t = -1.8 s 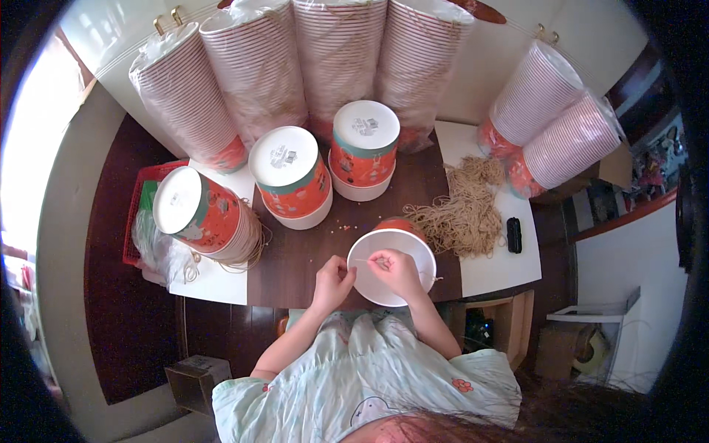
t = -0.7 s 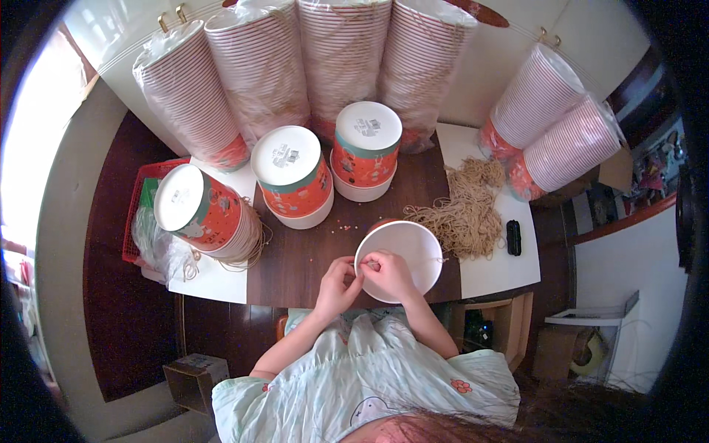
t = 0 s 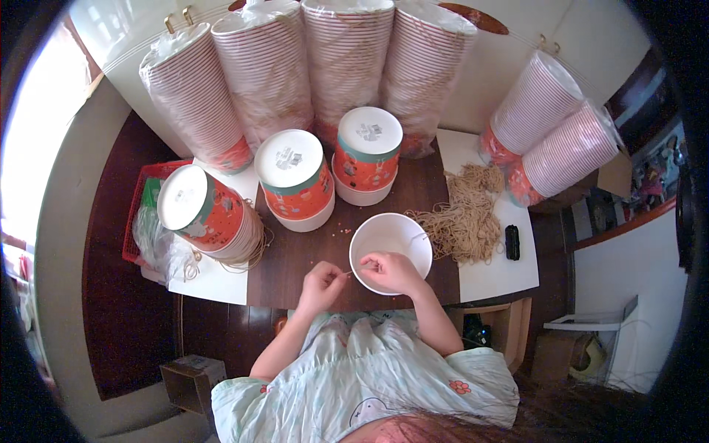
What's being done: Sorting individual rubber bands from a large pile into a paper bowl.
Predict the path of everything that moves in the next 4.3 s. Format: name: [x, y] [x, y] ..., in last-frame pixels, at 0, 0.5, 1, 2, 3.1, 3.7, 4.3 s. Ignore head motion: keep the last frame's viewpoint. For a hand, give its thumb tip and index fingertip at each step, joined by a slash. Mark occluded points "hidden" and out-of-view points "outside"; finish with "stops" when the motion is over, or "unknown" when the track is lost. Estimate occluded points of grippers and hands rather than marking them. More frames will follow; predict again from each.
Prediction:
piece of tan twine: [352, 271] [365, 263] [365, 264] [354, 267] [356, 266] [357, 268] [350, 269]
left hand: [342, 276]/[341, 276] [360, 265]/[361, 261] [361, 267]/[360, 266] [347, 265]/[342, 260] [351, 269]/[349, 266] [351, 269]/[346, 261] [335, 264]/[330, 257]

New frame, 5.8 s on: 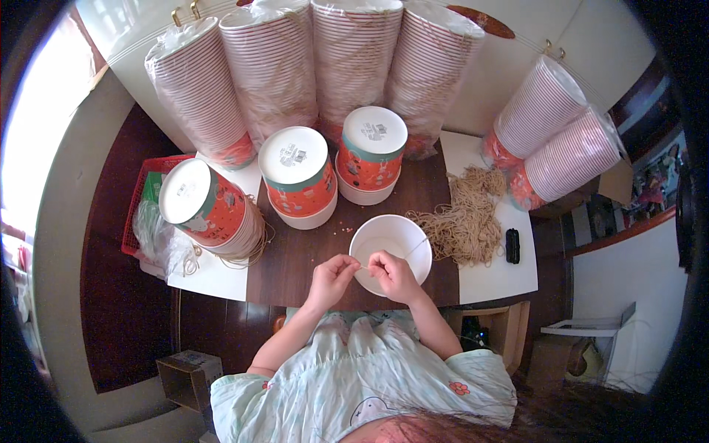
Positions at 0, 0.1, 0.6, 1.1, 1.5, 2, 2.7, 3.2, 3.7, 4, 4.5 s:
orange paper bucket: [390, 255] [390, 254] [391, 255] [389, 254] [393, 253] [392, 253] [393, 252] [391, 247] [389, 262] [227, 167] [177, 177]
piece of tan twine: [363, 267] [365, 267] [366, 266] [383, 259] [356, 267] [355, 269] [357, 270] [360, 271] [343, 305] [257, 285] [210, 252]
left hand: [355, 266]/[356, 264] [356, 267]/[356, 264] [361, 271]/[359, 266] [350, 269]/[348, 265] [348, 270]/[349, 266] [348, 269]/[347, 264] [349, 270]/[350, 270] [353, 269]/[354, 270] [352, 281]/[354, 286] [228, 251]/[224, 250] [178, 222]/[175, 220]
right hand: [370, 266]/[373, 265] [371, 266]/[373, 265] [372, 262]/[374, 252] [407, 250]/[410, 245] [365, 268]/[364, 259] [361, 270]/[364, 266] [360, 271]/[365, 268] [363, 272]/[372, 272] [348, 341]/[341, 325] [289, 305]/[270, 290] [234, 256]/[219, 242]

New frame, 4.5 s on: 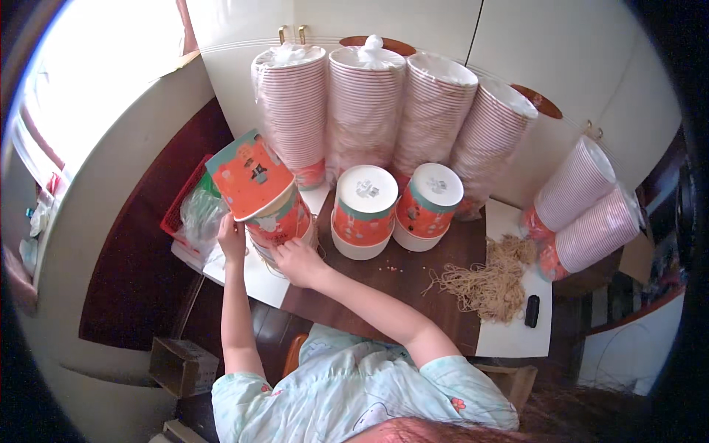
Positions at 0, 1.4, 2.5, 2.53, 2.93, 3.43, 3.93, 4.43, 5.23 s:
orange paper bucket: [250, 177] [272, 203] stops
orange paper bucket: [364, 205] [366, 205] [399, 180] [406, 187] [415, 273] [416, 281] [415, 298] [414, 308] [412, 309]
left hand: [238, 217]/[236, 214] [270, 213]/[267, 207] [281, 226]/[276, 210] [288, 229]/[282, 209] [381, 280]/[381, 254] [379, 287]/[382, 264] [393, 312]/[387, 279] [390, 319]/[385, 291] [387, 322]/[381, 294]
right hand: [285, 263]/[274, 246] [362, 221]/[367, 208] [441, 189]/[444, 182] [453, 191]/[455, 185] [456, 260]/[447, 261] [459, 268]/[453, 257] [436, 267]/[440, 265] [429, 278]/[431, 274] [427, 282]/[430, 278]

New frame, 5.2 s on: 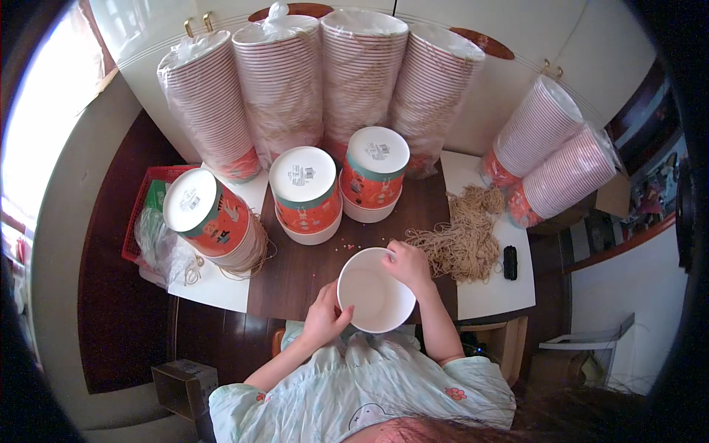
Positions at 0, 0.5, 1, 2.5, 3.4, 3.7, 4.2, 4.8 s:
orange paper bucket: [377, 289] [330, 287] [344, 290] [375, 279] stops
piece of tan twine: hidden [394, 253] [383, 258] [400, 274] [333, 284] [344, 274] [347, 277] [334, 282]
left hand: [353, 307]/[341, 279] [293, 297]/[296, 281] [306, 294]/[308, 279] [331, 289]/[332, 280] [306, 285]/[305, 285] [334, 276]/[339, 273] [341, 282]/[342, 280] [333, 281]/[330, 278]
right hand: [388, 255]/[391, 250] [405, 248]/[403, 246] [389, 259]/[389, 258] [344, 283]/[344, 278] [352, 285]/[349, 274] [358, 280]/[353, 275] [354, 280]/[351, 276] [339, 294]/[342, 289]

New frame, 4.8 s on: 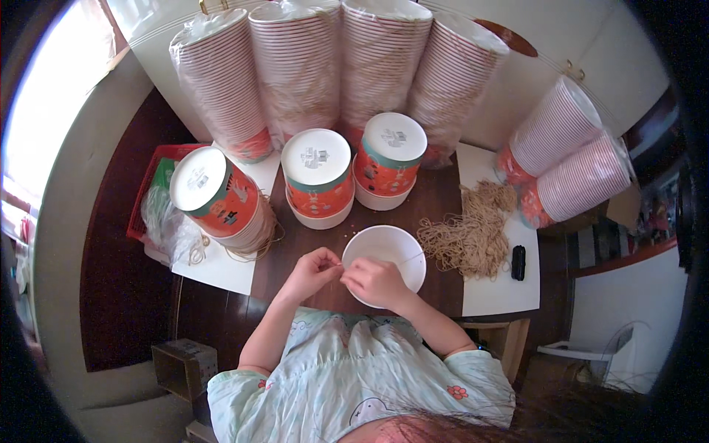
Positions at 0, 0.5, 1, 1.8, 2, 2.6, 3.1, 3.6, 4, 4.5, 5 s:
right hand: [347, 282]/[350, 277] [348, 270]/[349, 267] [347, 271]/[348, 267] [347, 270]/[349, 265] [349, 270]/[350, 266] [347, 276]/[346, 264] [348, 270]/[349, 267] stops

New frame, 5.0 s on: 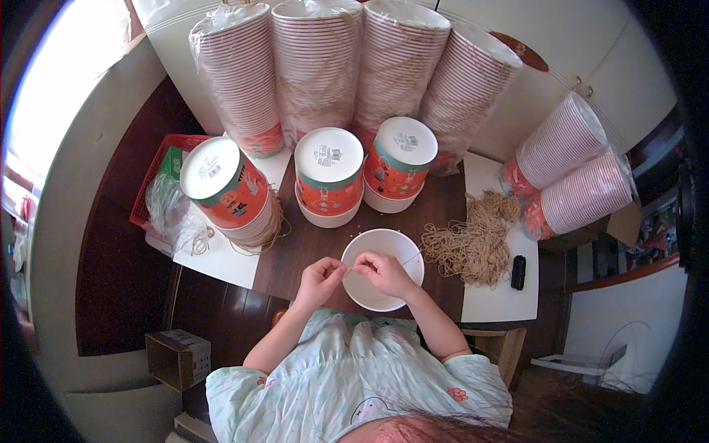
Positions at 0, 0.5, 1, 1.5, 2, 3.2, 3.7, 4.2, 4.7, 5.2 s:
piece of tan twine: [351, 268] [350, 270] [351, 268] [352, 271] [350, 271] [343, 278] [339, 276] [343, 276] [339, 281] [330, 306]
left hand: [343, 268]/[344, 269] [342, 273]/[344, 273] [346, 270]/[345, 268] [343, 270]/[344, 270] [345, 274]/[343, 267] [339, 283]/[337, 273] [337, 278]/[333, 271] [331, 279]/[331, 274] [330, 281]/[330, 277] [332, 289]/[328, 282]

